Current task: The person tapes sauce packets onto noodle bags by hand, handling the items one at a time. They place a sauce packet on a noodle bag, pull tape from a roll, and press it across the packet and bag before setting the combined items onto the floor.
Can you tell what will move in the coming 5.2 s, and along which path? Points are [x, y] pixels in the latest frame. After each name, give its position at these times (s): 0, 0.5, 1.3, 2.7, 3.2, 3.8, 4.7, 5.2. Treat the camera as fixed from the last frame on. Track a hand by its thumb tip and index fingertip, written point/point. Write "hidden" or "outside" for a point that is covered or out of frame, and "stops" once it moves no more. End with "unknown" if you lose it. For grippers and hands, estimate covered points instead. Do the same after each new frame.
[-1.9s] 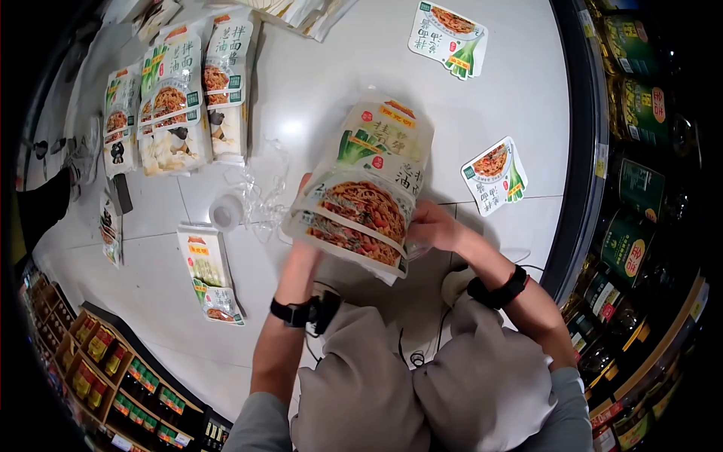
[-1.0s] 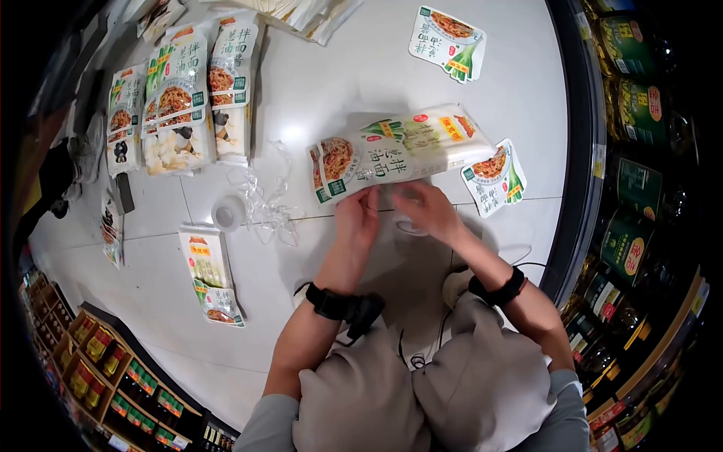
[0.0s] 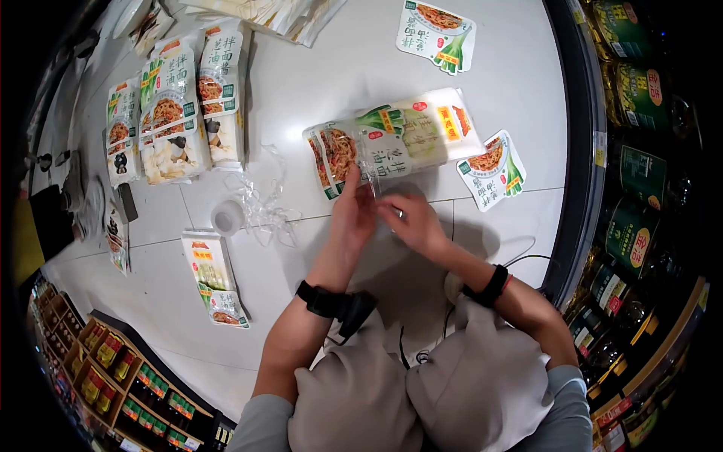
white and green noodle bag with sauce packet: [392, 141] [400, 145] [369, 97] [337, 104] [355, 125] [364, 126] [372, 134] [364, 162]
roll of clear tape: [396, 216] [409, 238] hidden [377, 174] [407, 206] [417, 207] [436, 199] [412, 214]
left hand: [350, 165]/[366, 170] [354, 164]/[356, 174] [306, 107]/[322, 123] [310, 153]/[284, 134] [335, 176]/[316, 153] [342, 170]/[336, 169] [346, 174]/[341, 157] [340, 201]/[347, 205]
right hand: [384, 211]/[385, 195] [399, 246]/[400, 245] [370, 162]/[365, 131] [361, 162]/[364, 162] [392, 188]/[396, 191] [399, 189]/[405, 194] [416, 179]/[423, 176] [379, 199]/[371, 161]

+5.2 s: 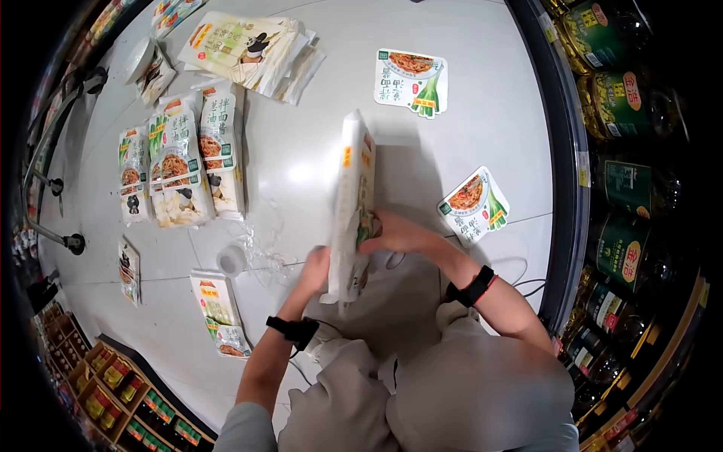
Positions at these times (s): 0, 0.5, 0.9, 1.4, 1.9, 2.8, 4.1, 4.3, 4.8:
white and green noodle bag with sauce packet: [352, 209] [330, 223] [331, 224] [340, 229] [307, 214] [331, 225] [341, 244] [399, 256] [326, 197]
roll of clear tape: [390, 258] [400, 252] [401, 236] [371, 262] [369, 260] [366, 256] hidden hidden [463, 257]
left hand: [331, 246]/[339, 249] [331, 268]/[325, 252] [343, 275]/[327, 257] [337, 280]/[353, 266] [334, 273]/[323, 258] [344, 280]/[359, 288] [311, 306]/[334, 279] [351, 330]/[376, 296] [313, 257]/[330, 238]
right hand: [358, 247]/[353, 211] [388, 259]/[389, 246] [389, 244]/[392, 232] [350, 263]/[348, 224] [329, 253]/[349, 216] [346, 247]/[338, 223] [330, 272]/[316, 257] [301, 272]/[296, 265] [444, 216]/[448, 185]

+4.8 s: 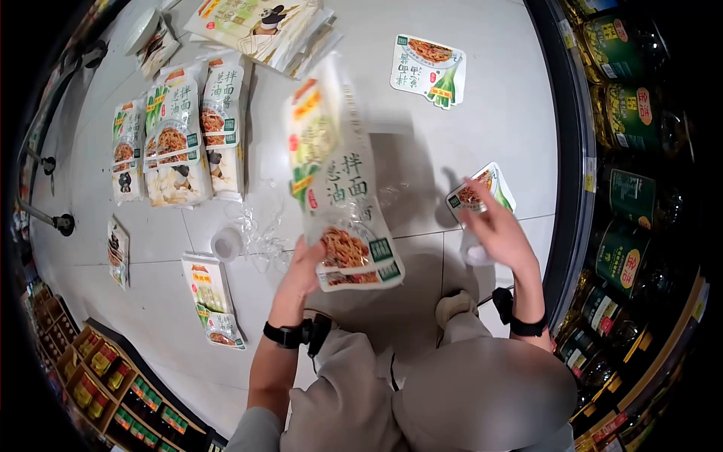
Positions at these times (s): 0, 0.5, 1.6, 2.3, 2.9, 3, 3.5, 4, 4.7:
white and green noodle bag with sauce packet: [337, 181] [303, 188] [318, 200] [324, 222] [318, 219] [320, 223] [215, 270] [192, 314] [189, 310]
roll of clear tape: [478, 252] [398, 237] hidden [392, 278] hidden hidden hidden [320, 236] hidden
left hand: [322, 244]/[338, 224] [303, 261]/[305, 234] [311, 291]/[317, 251] [313, 262]/[317, 248] [312, 275]/[317, 241] [314, 282]/[317, 246] [219, 319]/[213, 298] [194, 337]/[173, 324] [206, 330]/[181, 315]
right hand: [462, 208]/[466, 178] [359, 204]/[357, 202] [339, 234]/[330, 221] [357, 283]/[342, 255] [351, 299]/[329, 259] [354, 303]/[336, 265] [270, 300]/[259, 268] [291, 240]/[307, 235] [287, 241]/[303, 239]

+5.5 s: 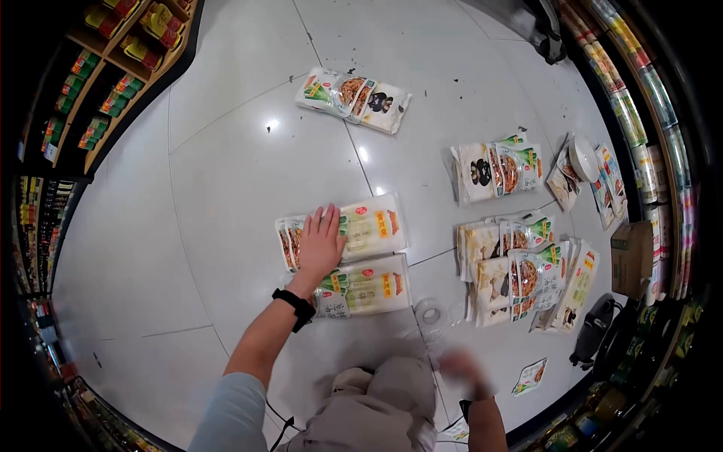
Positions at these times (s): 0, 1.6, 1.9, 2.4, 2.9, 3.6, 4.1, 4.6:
roll of clear tape: hidden hidden [448, 235] [388, 155] [374, 168] hidden hidden hidden
noodle bag with black cartoon figure and sauce packet: [354, 99] [354, 99] [354, 99] [350, 98] [343, 114] [348, 258] [351, 258] [354, 258]
left hand: [344, 235]/[338, 208] [326, 259]/[326, 241] [334, 246]/[331, 225] [333, 245]/[330, 223] [334, 249]/[332, 225] [302, 259]/[301, 249] [343, 244]/[341, 240] [338, 248]/[322, 241]
right hand: [440, 358]/[443, 367] [489, 434]/[489, 432] [442, 203]/[444, 196] [387, 120]/[391, 128] [374, 135]/[369, 141] [370, 332]/[374, 328] [373, 288]/[392, 279] [372, 288]/[390, 275]

